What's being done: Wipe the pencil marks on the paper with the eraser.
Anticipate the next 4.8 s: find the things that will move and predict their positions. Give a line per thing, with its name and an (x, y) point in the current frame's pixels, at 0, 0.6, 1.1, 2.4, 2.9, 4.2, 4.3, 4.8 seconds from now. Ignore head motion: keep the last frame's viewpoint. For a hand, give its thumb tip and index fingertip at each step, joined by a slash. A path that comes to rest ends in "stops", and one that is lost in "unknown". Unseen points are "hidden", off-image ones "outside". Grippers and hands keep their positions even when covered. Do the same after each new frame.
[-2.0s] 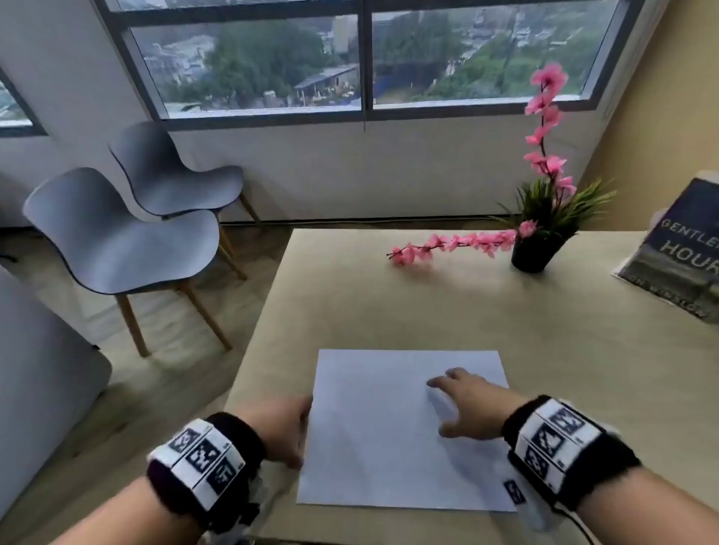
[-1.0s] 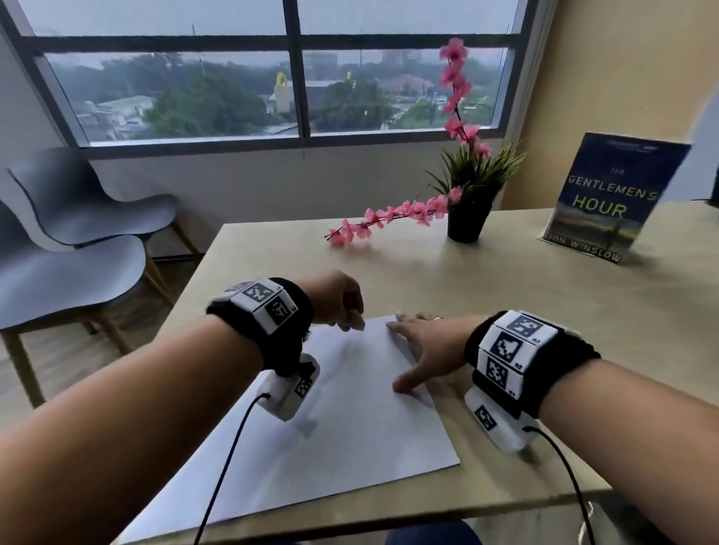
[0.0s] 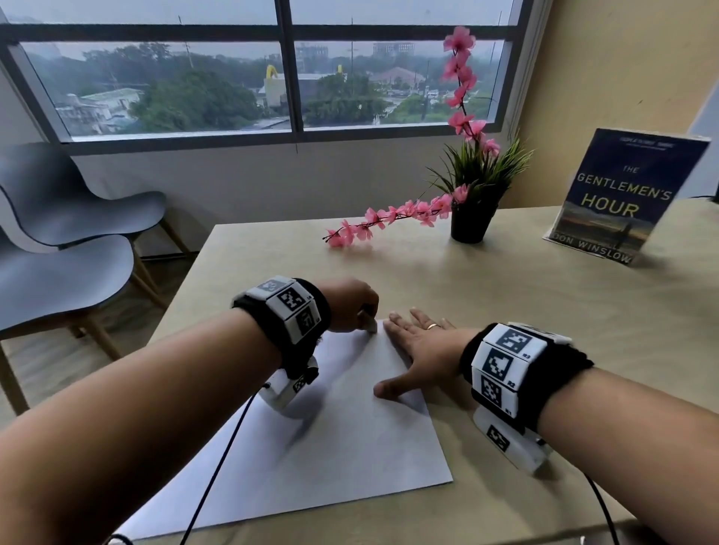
white sheet of paper: (309, 414) (308, 412) (306, 411) (310, 407) (311, 407) (301, 382) (290, 356) (292, 359)
small white eraser with dark sleeve: (370, 321) (370, 323) (361, 328) (369, 326) (381, 331) (353, 343) (344, 334) (351, 335)
left hand: (374, 324)/(370, 317) (373, 324)/(369, 319) (365, 331)/(358, 326) (378, 326)/(366, 319) (388, 334)/(374, 324) (363, 347)/(353, 339) (352, 341)/(344, 334) (357, 334)/(346, 329)

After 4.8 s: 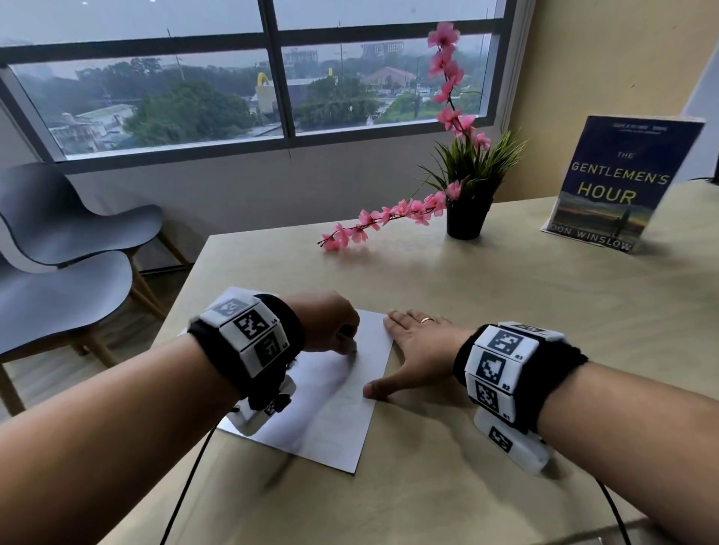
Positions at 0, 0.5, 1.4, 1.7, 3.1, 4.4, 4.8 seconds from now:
small white eraser with dark sleeve: (349, 340) (352, 330) (362, 337) (355, 341) (342, 362) (362, 362) (358, 355)
left hand: (356, 339)/(345, 335) (360, 332)/(348, 326) (372, 342)/(361, 334) (365, 349)/(352, 340) (346, 366)/(333, 364) (370, 370)/(364, 362) (368, 363)/(362, 355)

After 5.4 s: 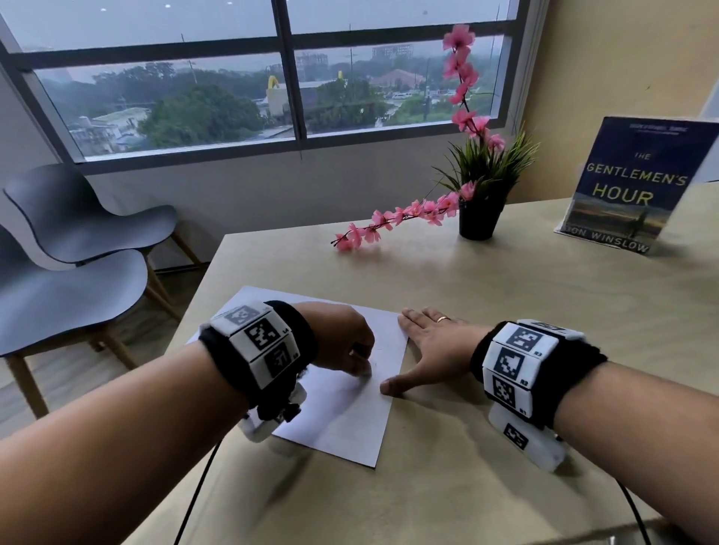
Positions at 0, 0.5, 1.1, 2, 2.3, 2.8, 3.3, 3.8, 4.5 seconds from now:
white sheet of paper: (304, 365) (299, 364) (305, 354) stops
small white eraser with dark sleeve: (363, 361) (353, 358) (357, 347) (344, 363) (354, 365) (353, 346) (367, 359) (377, 363) (369, 373)
left hand: (373, 369)/(362, 363) (361, 364)/(352, 357) (368, 350)/(358, 340) (355, 367)/(344, 361) (360, 366)/(352, 361) (362, 350)/(352, 343) (376, 361)/(364, 353) (386, 371)/(374, 362) (379, 378)/(368, 368)
right hand: (382, 386)/(399, 312) (379, 377)/(388, 288) (380, 391)/(378, 319) (381, 402)/(380, 319) (381, 399)/(381, 318) (382, 402)/(382, 319) (384, 402)/(382, 319) stops

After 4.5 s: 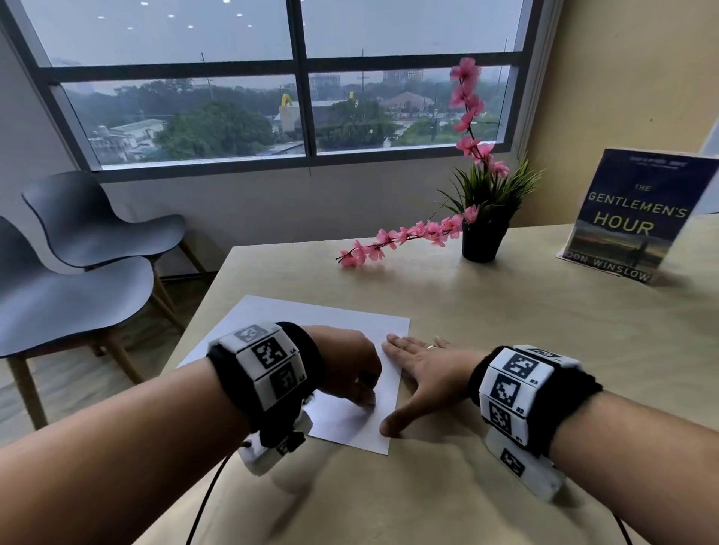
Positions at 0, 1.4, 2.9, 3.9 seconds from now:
small white eraser with dark sleeve: (367, 391) (345, 381) (360, 394) (336, 401)
left hand: (377, 396)/(367, 386) (352, 387)/(340, 383) (369, 404)/(358, 394) (346, 410)/(331, 405)

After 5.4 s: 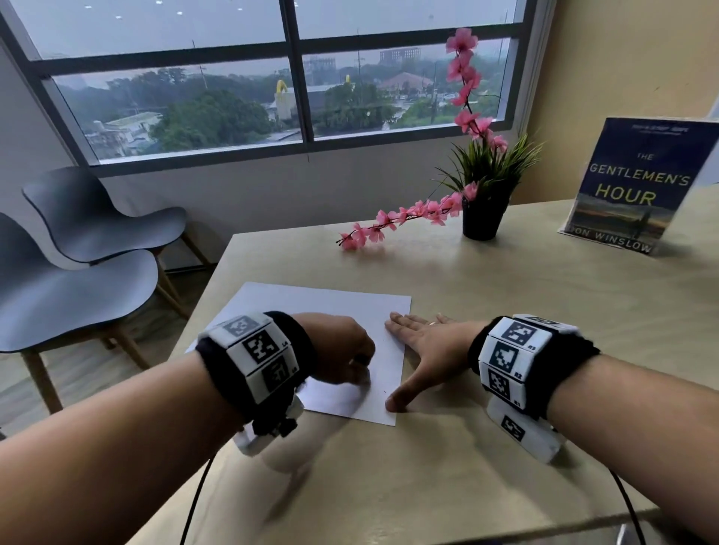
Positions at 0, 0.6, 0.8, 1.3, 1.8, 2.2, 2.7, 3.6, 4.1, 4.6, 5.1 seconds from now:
white sheet of paper: (310, 344) (330, 411) (329, 413) (325, 412) (323, 415) (320, 412) stops
small white eraser with dark sleeve: (363, 370) (313, 365) (316, 345) (355, 325) (357, 328) (353, 334) (346, 336) (351, 336) (362, 346) (350, 348) (340, 348)
left hand: (371, 375)/(361, 370) (319, 370)/(312, 360) (322, 351)/(314, 345) (362, 325)/(355, 317) (364, 329)/(358, 323) (359, 333)/(355, 326) (351, 337)/(343, 332) (358, 333)/(349, 327) (368, 345)/(363, 337) (356, 346)/(351, 339) (349, 349)/(342, 340)
right hand: (387, 402)/(386, 316) (392, 363)/(389, 328) (379, 366)/(382, 318) (366, 381)/(379, 318) stops

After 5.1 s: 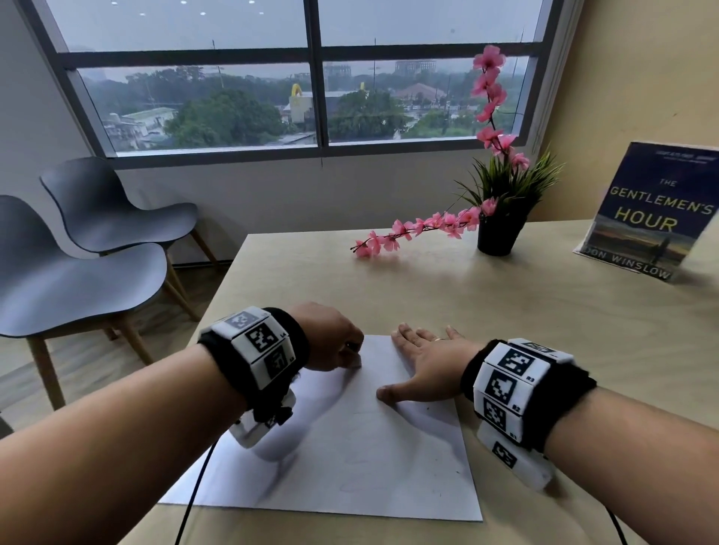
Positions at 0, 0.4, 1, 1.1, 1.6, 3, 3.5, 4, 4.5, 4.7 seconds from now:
white sheet of paper: (327, 416) (319, 390) (319, 393) (320, 392) (321, 393) (319, 393) (321, 390) (321, 393) (322, 389) (330, 382)
small white eraser with dark sleeve: (354, 356) (339, 351) (336, 341) (342, 346) (361, 348) (340, 374) (348, 365) (361, 371) (338, 359) (346, 349)
left hand: (363, 358)/(356, 348) (347, 348)/(339, 341) (347, 341)/(337, 335) (350, 343)/(343, 338) (369, 349)/(360, 341) (346, 372)/(337, 366) (356, 364)/(346, 358) (370, 369)/(361, 361) (351, 367)/(336, 359) (357, 357)/(344, 346)
right hand: (377, 391)/(393, 327) (378, 404)/(396, 329) (378, 405)/(394, 329) (377, 406)/(394, 328) (378, 406)/(394, 328) (377, 405)/(394, 329) (377, 406)/(395, 328) (379, 406)/(395, 328) (378, 401)/(384, 318) (374, 399)/(378, 333)

